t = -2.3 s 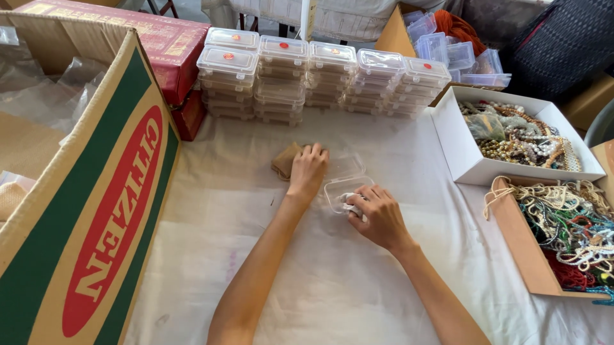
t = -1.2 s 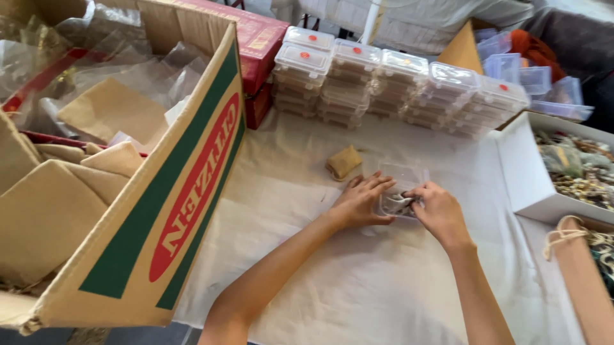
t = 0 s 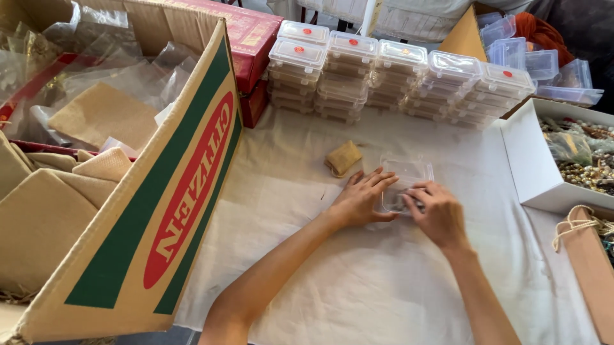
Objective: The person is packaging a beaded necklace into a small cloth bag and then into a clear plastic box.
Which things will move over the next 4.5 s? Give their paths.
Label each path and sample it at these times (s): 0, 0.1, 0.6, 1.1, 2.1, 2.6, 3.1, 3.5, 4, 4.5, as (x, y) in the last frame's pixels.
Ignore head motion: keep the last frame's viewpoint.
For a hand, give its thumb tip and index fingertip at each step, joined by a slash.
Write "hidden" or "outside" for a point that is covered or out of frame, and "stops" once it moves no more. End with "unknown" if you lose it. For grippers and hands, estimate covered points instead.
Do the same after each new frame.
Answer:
white wiping cloth: (408, 200) (396, 200) (387, 201) (387, 200) (397, 202) (401, 194) (409, 198) (394, 203) (399, 196) (400, 201)
right hand: (406, 198)/(410, 195) (394, 200)/(398, 194) (384, 211)/(391, 195) (380, 218)/(394, 192) (384, 219)/(401, 210) (386, 216)/(400, 193) (392, 203)/(417, 199) (393, 205)/(400, 198) (388, 217)/(407, 194) (396, 213)/(405, 205)

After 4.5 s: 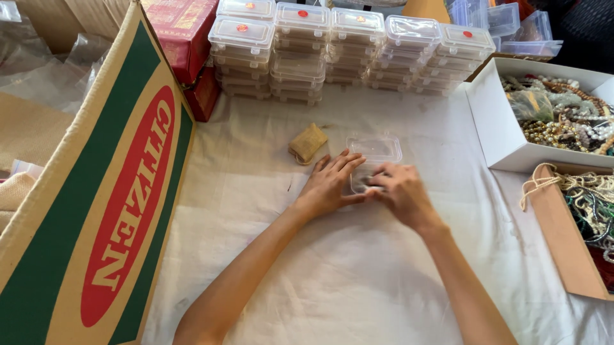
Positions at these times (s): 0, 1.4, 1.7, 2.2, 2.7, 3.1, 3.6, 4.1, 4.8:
white wiping cloth: (368, 180) (363, 186) (374, 179) (368, 180) (364, 180) (368, 180) (363, 177) (374, 181) (381, 173)
right hand: (364, 194)/(373, 183) (346, 200)/(359, 181) (365, 189)/(376, 172) (358, 196)/(370, 174) (356, 183)/(373, 173) (365, 192)/(377, 184) (354, 203)/(368, 173) (368, 193)/(383, 184) (375, 187)/(388, 173)

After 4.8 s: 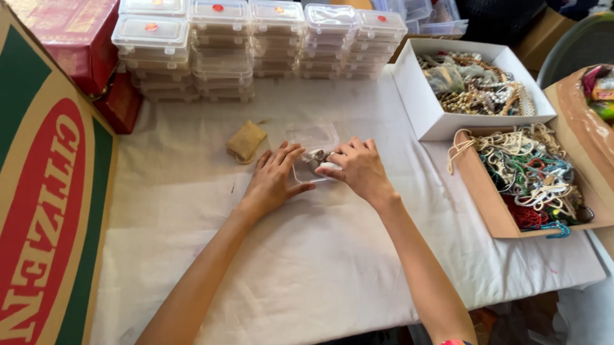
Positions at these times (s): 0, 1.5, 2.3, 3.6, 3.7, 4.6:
white wiping cloth: (321, 160) (312, 159) (311, 165) (424, 142) (419, 131) (431, 149)
left hand: (314, 188)/(302, 146) (307, 189)/(302, 148) (309, 191)/(302, 149) (314, 189)/(302, 145) (313, 184)/(300, 141) (254, 142)/(250, 125)
right hand: (317, 175)/(329, 159) (300, 182)/(309, 165) (302, 188)/(310, 164) (416, 154)/(429, 143) (410, 141)/(429, 129) (341, 145)/(343, 138)

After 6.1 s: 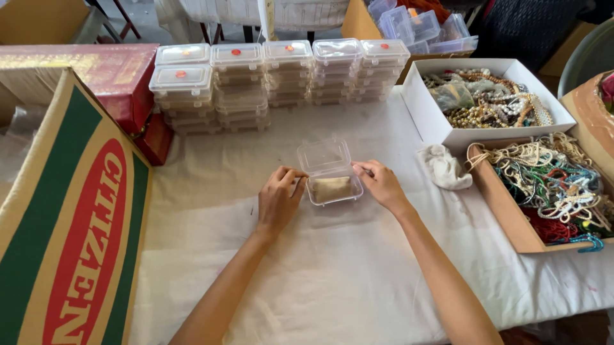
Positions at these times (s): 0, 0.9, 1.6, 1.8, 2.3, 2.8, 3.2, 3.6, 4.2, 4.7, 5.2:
white wiping cloth: (444, 167) (444, 167) (444, 167) (444, 167) (444, 167) (444, 167) (444, 167) (429, 157) (321, 178) (321, 178) (323, 173)
left hand: (306, 180)/(304, 178) (319, 186)/(314, 173) (323, 199)/(319, 174) (322, 200)/(319, 173) (324, 197)/(318, 175) (319, 198)/(316, 176) (314, 196)/(313, 174) (322, 201)/(316, 169) (317, 199)/(300, 156) stops
right hand: (356, 169)/(355, 162) (356, 174)/(354, 162) (353, 173)/(353, 161) (353, 173)/(347, 158) (354, 174)/(342, 165) (351, 175)/(340, 165) (421, 147)/(431, 121) (427, 161)/(441, 149) (326, 198)/(316, 187) (335, 192)/(331, 187) (340, 186)/(333, 175)

